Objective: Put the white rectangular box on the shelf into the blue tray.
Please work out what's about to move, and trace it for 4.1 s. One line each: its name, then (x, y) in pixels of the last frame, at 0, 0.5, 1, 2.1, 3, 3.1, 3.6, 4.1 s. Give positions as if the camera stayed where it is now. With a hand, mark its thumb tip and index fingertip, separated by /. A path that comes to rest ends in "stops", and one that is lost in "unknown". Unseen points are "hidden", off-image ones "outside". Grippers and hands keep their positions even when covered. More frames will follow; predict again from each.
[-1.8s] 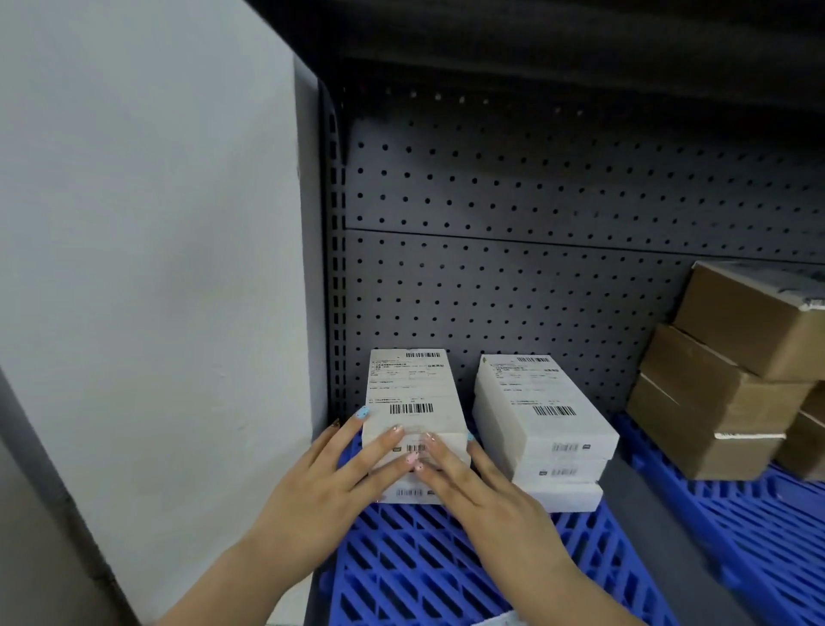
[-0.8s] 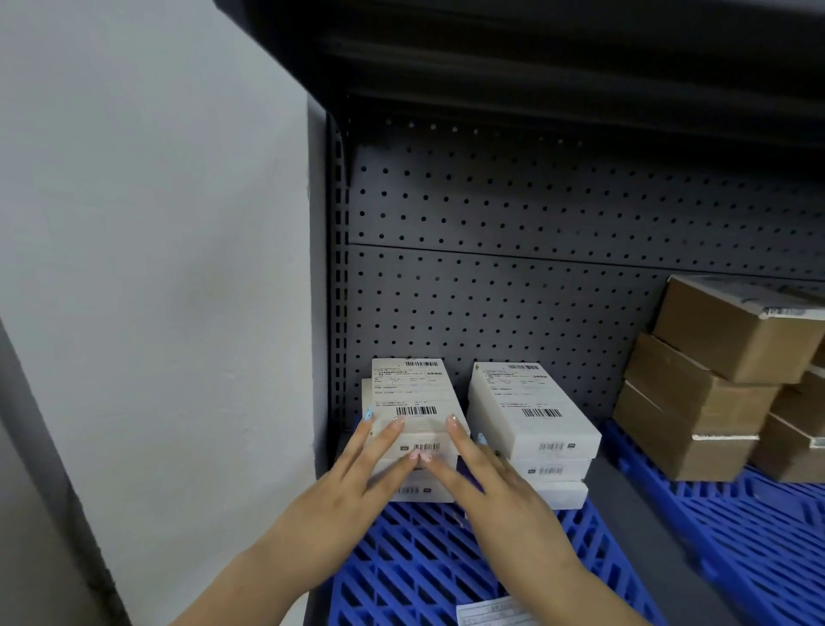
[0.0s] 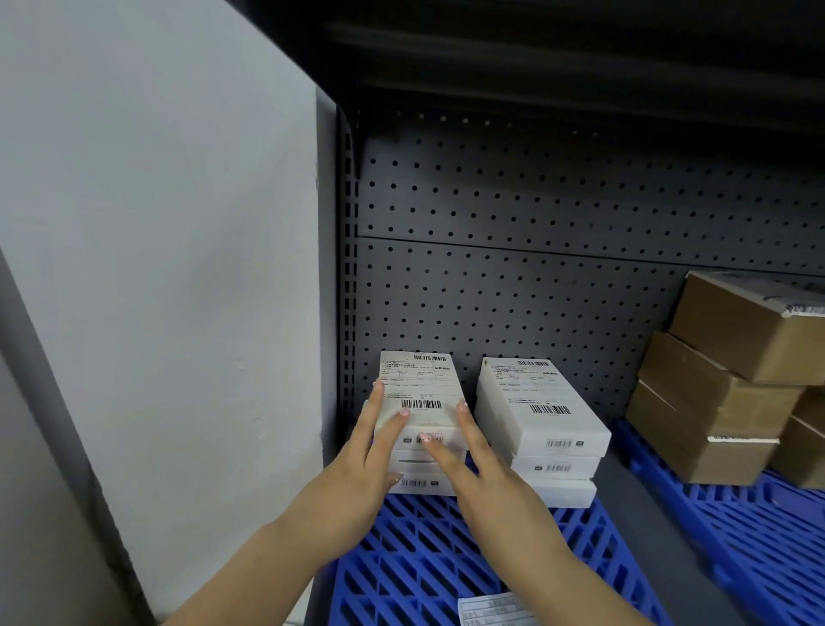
left hand: (400, 477)/(406, 406) (382, 487)/(408, 429) (396, 460)/(414, 406) (501, 480)/(519, 429) (464, 467)/(527, 427) (467, 471)/(525, 427) (642, 499)/(667, 450) (756, 478)/(781, 403)
right hand: (488, 565)/(429, 445) (477, 540)/(442, 433) (463, 498)/(436, 404) (584, 507)/(569, 452) (584, 487)/(579, 437) (585, 486)/(580, 438) (710, 517)/(699, 458) (818, 472)/outside

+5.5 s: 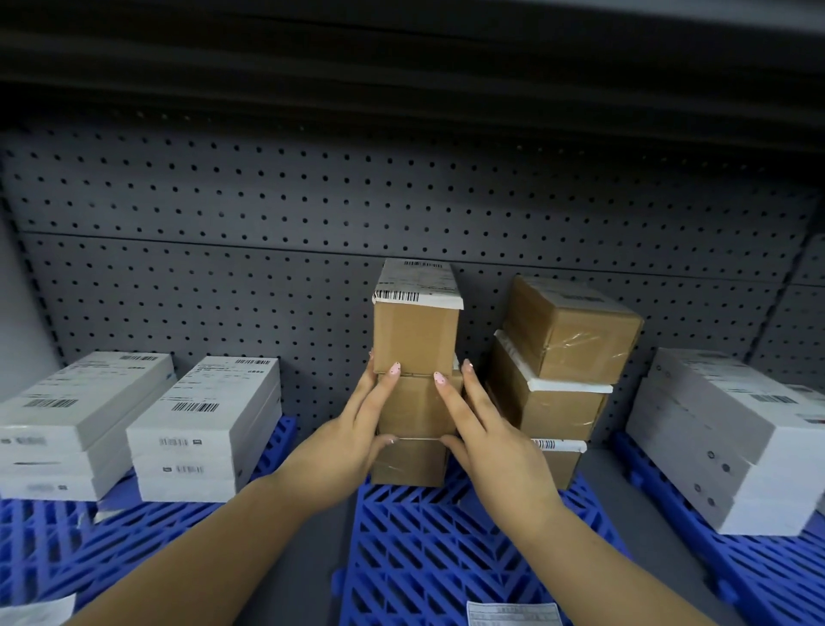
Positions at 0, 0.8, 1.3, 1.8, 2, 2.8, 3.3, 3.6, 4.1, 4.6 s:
left hand: (396, 436)/(390, 365) (400, 449)/(386, 352) (388, 466)/(366, 368) (394, 439)/(397, 351) (396, 455)/(404, 351) (384, 446)/(403, 353) (384, 450)/(392, 350) (470, 460)/(472, 373) (533, 464)/(542, 357) (525, 463)/(534, 361)
right hand: (442, 455)/(446, 374) (435, 444)/(442, 362) (439, 450)/(443, 383) (445, 434)/(435, 366) (443, 431)/(435, 365) (442, 432)/(446, 355) (445, 426)/(447, 361) (494, 459)/(500, 379) (591, 453)/(613, 359) (573, 452)/(602, 358)

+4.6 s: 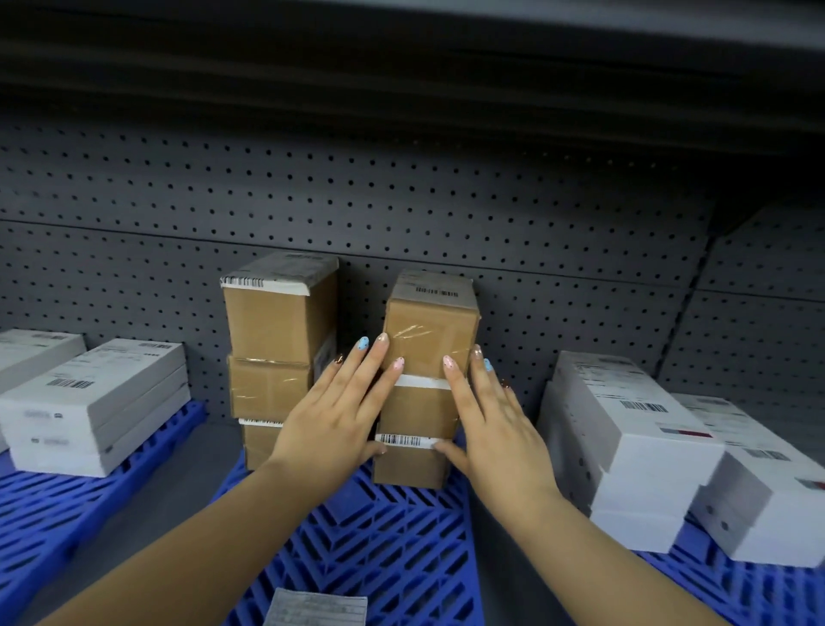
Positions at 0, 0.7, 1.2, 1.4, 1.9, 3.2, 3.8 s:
left hand: (383, 457)/(389, 354) (628, 545)/(606, 444) (617, 510)/(607, 438) (628, 519)/(609, 440) (636, 547)/(589, 460) (708, 609)/(661, 494) (653, 550)/(643, 483)
right hand: (432, 449)/(456, 354) (681, 558)/(699, 464) (671, 538)/(671, 461) (677, 549)/(673, 467) (685, 569)/(681, 476) (686, 564)/(663, 493) outside

